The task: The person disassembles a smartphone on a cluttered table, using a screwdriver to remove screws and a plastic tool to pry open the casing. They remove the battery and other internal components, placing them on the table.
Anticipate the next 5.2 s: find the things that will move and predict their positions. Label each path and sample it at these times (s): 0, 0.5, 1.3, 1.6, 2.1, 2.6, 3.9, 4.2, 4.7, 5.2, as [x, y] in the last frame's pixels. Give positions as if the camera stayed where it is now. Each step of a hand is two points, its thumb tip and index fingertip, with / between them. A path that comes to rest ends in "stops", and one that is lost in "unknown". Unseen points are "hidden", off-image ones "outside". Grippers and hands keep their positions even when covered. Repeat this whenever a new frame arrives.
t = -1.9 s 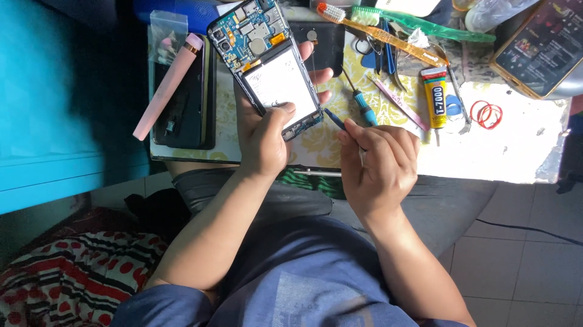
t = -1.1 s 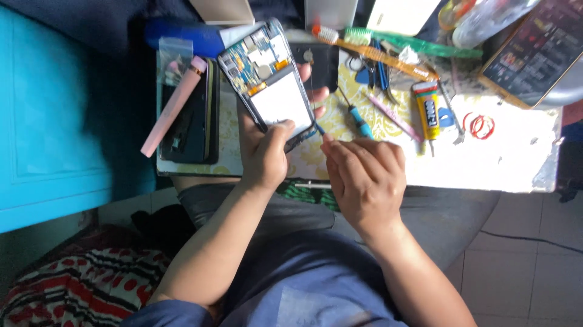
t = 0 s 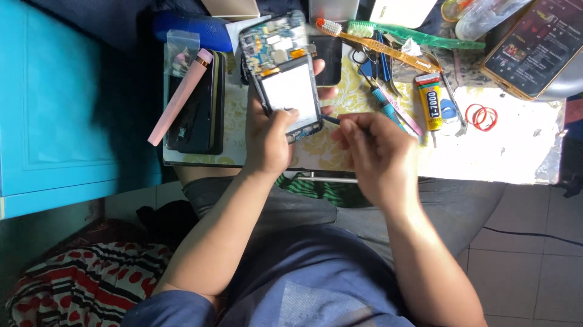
opened smartphone with exposed circuit board: [281, 78] [288, 83] [301, 84] [282, 85] [265, 96] [275, 101] [264, 80] [261, 80] [246, 85] [246, 88]
flat silver phone battery: [291, 94] [298, 101] [304, 101] [286, 103] [269, 111] [280, 117] [291, 104] [301, 104] [357, 55] [336, 116]
blue plastic pry tool: [335, 122] [338, 109] [349, 51] [321, 41] [300, 40] [307, 47] [303, 49] hidden hidden hidden
left hand: [300, 112]/[292, 63] [304, 114]/[294, 65] [311, 114]/[298, 62] [296, 112]/[274, 62] [279, 123]/[254, 72] [285, 127]/[274, 83] [280, 107]/[269, 89] [278, 105]/[263, 75] [248, 93]/[248, 57] [251, 96]/[241, 64]
right hand: [347, 122]/[341, 126] [350, 118]/[344, 114] [346, 51]/[349, 41] [324, 40]/[310, 14] [301, 46]/[284, 14] [314, 45]/[296, 15] [304, 51]/[295, 46] [301, 82]/[294, 61] [379, 30]/[392, 30] [319, 157]/[316, 149]

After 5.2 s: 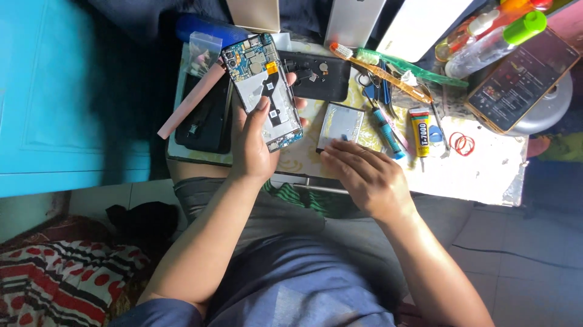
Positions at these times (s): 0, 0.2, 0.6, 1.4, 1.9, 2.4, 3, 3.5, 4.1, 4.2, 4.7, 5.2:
opened smartphone with exposed circuit board: [263, 94] [264, 92] [265, 92] [339, 102] [383, 108] [389, 116] [359, 134] [346, 144] [333, 146] [333, 142] stops
flat silver phone battery: [341, 128] [341, 131] [341, 131] [341, 131] [341, 131] [330, 138] [273, 61] stops
left hand: [268, 101]/[260, 71] [269, 101]/[262, 71] [265, 101]/[263, 72] [333, 114]/[318, 86] [363, 165]/[337, 112] [322, 164]/[328, 93] [275, 83]/outside [281, 86]/[263, 12] [310, 164]/[311, 115] [308, 159]/[310, 112] [310, 159]/[302, 106] [313, 157]/[305, 111]
right hand: [327, 163]/[325, 155] [340, 162]/[331, 153] [351, 169]/[360, 162] [362, 157]/[357, 156] [409, 141]/[397, 141] [415, 148]/[405, 148] [395, 153]/[389, 170] [382, 150]/[378, 169] [363, 159]/[371, 139] [354, 172]/[380, 132] [370, 170]/[387, 136] [505, 184]/[494, 195]

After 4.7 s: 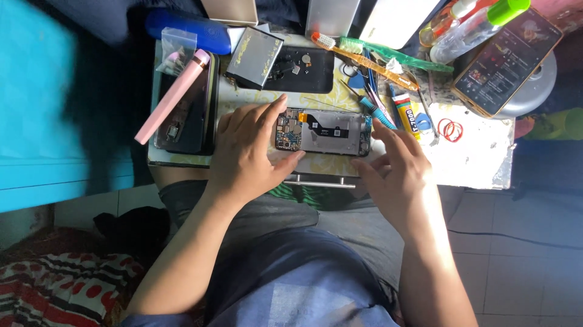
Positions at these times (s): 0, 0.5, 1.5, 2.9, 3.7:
teal-handled screwdriver: [372, 107] [372, 107] [372, 107] [376, 114] [392, 122]
left hand: [300, 154]/[287, 99] [303, 151]/[291, 104] [289, 143]/[280, 94] [308, 149]/[274, 94] [296, 155]/[282, 102]
right hand: [362, 161]/[377, 125] [497, 166]/[486, 178] [376, 144]/[379, 150] [397, 127]/[407, 125] [400, 139]/[413, 138]

